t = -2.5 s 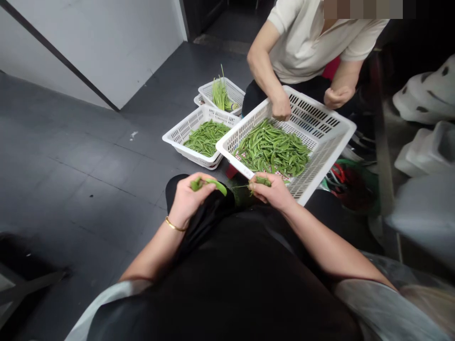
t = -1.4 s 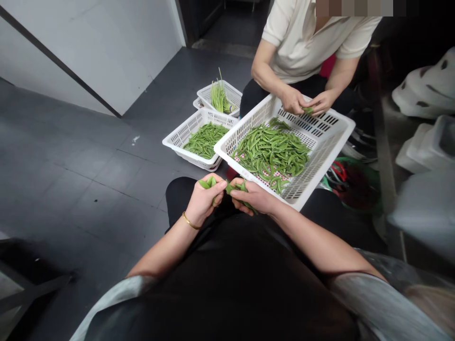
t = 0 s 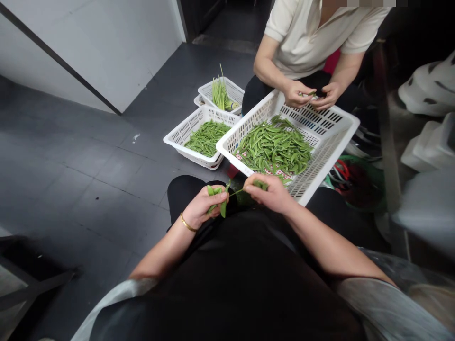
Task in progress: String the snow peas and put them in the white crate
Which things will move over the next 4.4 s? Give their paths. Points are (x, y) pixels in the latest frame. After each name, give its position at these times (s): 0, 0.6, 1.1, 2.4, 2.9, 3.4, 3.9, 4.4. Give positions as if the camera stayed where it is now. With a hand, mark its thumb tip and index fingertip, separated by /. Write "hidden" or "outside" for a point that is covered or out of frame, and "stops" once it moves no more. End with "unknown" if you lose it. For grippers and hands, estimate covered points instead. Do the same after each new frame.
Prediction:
bunch of green snow peas: (217, 196) (220, 200) (184, 178) (220, 196) (195, 180) (215, 200) (185, 184) (212, 185)
small bunch of green snow peas: (259, 187) (245, 199) (258, 186) (249, 188) (275, 172) (249, 188) (259, 182) (243, 188)
left hand: (230, 194)/(225, 201) (235, 205)/(232, 205) (184, 168)/(189, 175) (235, 195)/(236, 200) (207, 174)/(206, 175) (229, 206)/(225, 206) (191, 171)/(189, 178) (229, 188)/(227, 184)
right hand: (245, 188)/(247, 191) (240, 201)/(243, 206) (243, 188)/(242, 191) (232, 190)/(233, 193) (264, 168)/(263, 170) (237, 187)/(236, 192) (244, 185)/(242, 184) (237, 197)/(224, 179)

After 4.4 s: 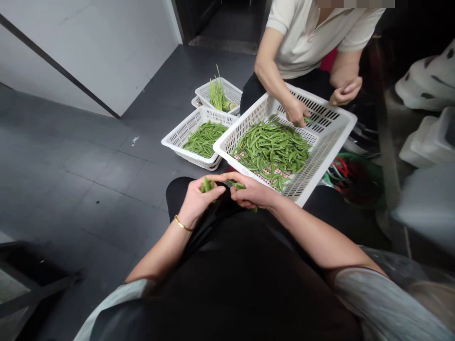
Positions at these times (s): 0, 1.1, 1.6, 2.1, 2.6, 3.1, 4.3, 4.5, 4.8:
bunch of green snow peas: (208, 187) (210, 197) (212, 198) (211, 199) (211, 200) (213, 210) (205, 201) (208, 203) (210, 216)
small bunch of green snow peas: (240, 189) (239, 200) (246, 179) (254, 180) (243, 202) hidden hidden hidden hidden
left hand: (225, 189)/(223, 185) (229, 203)/(230, 202) (225, 194)/(228, 196) (222, 195)/(226, 198) (225, 197)/(225, 199) (223, 211)/(226, 215) (216, 193)/(219, 199) (224, 200)/(224, 204) (228, 213)/(228, 216)
right hand: (233, 198)/(221, 180) (237, 194)/(235, 201) (252, 167)/(241, 170) (237, 185)/(236, 181) (230, 209)/(232, 212) (234, 200)/(230, 197) (238, 191)/(230, 184) (232, 197)/(232, 201) (227, 208)/(230, 216)

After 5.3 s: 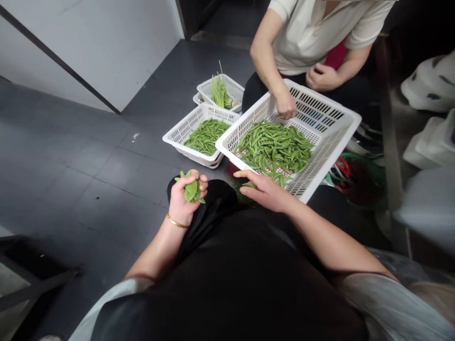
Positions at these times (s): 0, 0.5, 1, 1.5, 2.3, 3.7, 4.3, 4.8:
bunch of green snow peas: (191, 189) (219, 197) (215, 199) (218, 200) (218, 207) (215, 198) (217, 212) (221, 210)
left hand: (195, 177)/(195, 178) (237, 189)/(230, 192) (230, 188)/(226, 191) (230, 187)/(225, 196) (233, 202)/(227, 203) (226, 186)/(233, 187) (227, 207)/(231, 212) (235, 216)/(229, 214)
right hand: (243, 191)/(235, 177) (232, 196)/(225, 172) (233, 199)/(238, 207) (237, 187)/(237, 191) (236, 183)/(237, 193) (239, 183)/(235, 176) (254, 183)/(252, 194) (237, 206)/(243, 211)

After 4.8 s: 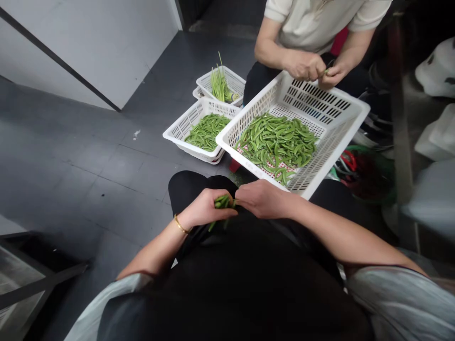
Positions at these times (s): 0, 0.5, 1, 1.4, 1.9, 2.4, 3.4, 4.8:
bunch of green snow peas: (223, 206) (197, 178) (201, 125) hidden hidden hidden hidden hidden
large handful of green snow peas: hidden hidden hidden hidden hidden hidden (301, 112) (257, 160)
left hand: (236, 212)/(230, 210) (201, 167)/(205, 166) (194, 109)/(191, 108) (206, 149)/(208, 149) (211, 176)/(213, 176) (213, 186)/(215, 187) (223, 191)/(224, 192) (249, 180)/(235, 177)
right hand: (238, 202)/(244, 207) (252, 184)/(252, 197) (269, 155)/(265, 156) (251, 139)/(263, 119) (259, 141)/(259, 125) (241, 139)/(259, 127) (288, 119)/(293, 115) (249, 148)/(250, 152)

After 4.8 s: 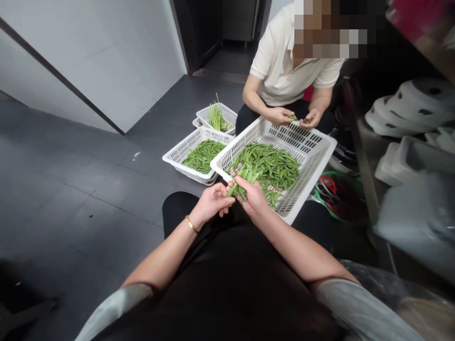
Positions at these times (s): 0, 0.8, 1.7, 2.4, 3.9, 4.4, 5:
large handful of green snow peas: (243, 184) (242, 205) (228, 224) (231, 206) (243, 211) (252, 213) (234, 217)
few green snow pea pods: hidden (220, 208) (208, 231) hidden (219, 204) (213, 222) (207, 234)
left hand: (237, 201)/(225, 198) (223, 210)/(218, 214) (220, 221)/(221, 229) (221, 210)/(223, 203) (225, 214)/(223, 213) (207, 228)/(205, 230) (222, 229)/(221, 238)
right hand: (236, 174)/(237, 177) (225, 216)/(230, 205) (223, 223)/(220, 218) (221, 216)/(224, 209) (229, 223)/(228, 213) (243, 214)/(238, 200) (231, 229)/(222, 216)

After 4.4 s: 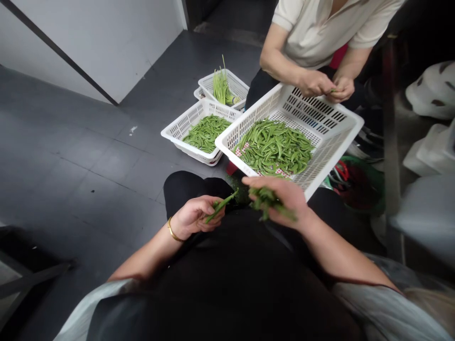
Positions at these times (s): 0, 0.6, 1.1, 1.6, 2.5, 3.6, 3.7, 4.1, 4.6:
large handful of green snow peas: (267, 201) (244, 203) (237, 193) (257, 185) (255, 189) (267, 180) (266, 180) (264, 193) (254, 198)
few green snow pea pods: (219, 207) (212, 220) (222, 193) (191, 170) (214, 188) (204, 182) (203, 182) (211, 189) (212, 186)
left hand: (212, 213)/(210, 215) (229, 216)/(228, 224) (235, 192)/(230, 197) (203, 165)/(202, 168) (234, 189)/(233, 188) (217, 180)/(217, 178) (217, 181)/(217, 179) (225, 186)/(230, 183) (226, 185)/(228, 188)
right hand: (256, 201)/(250, 185) (240, 216)/(230, 202) (236, 192)/(233, 181) (245, 195)/(249, 189) (253, 177)/(246, 180) (247, 189)/(253, 175) (246, 188)/(252, 174) (247, 192)/(245, 185) (242, 201)/(240, 190)

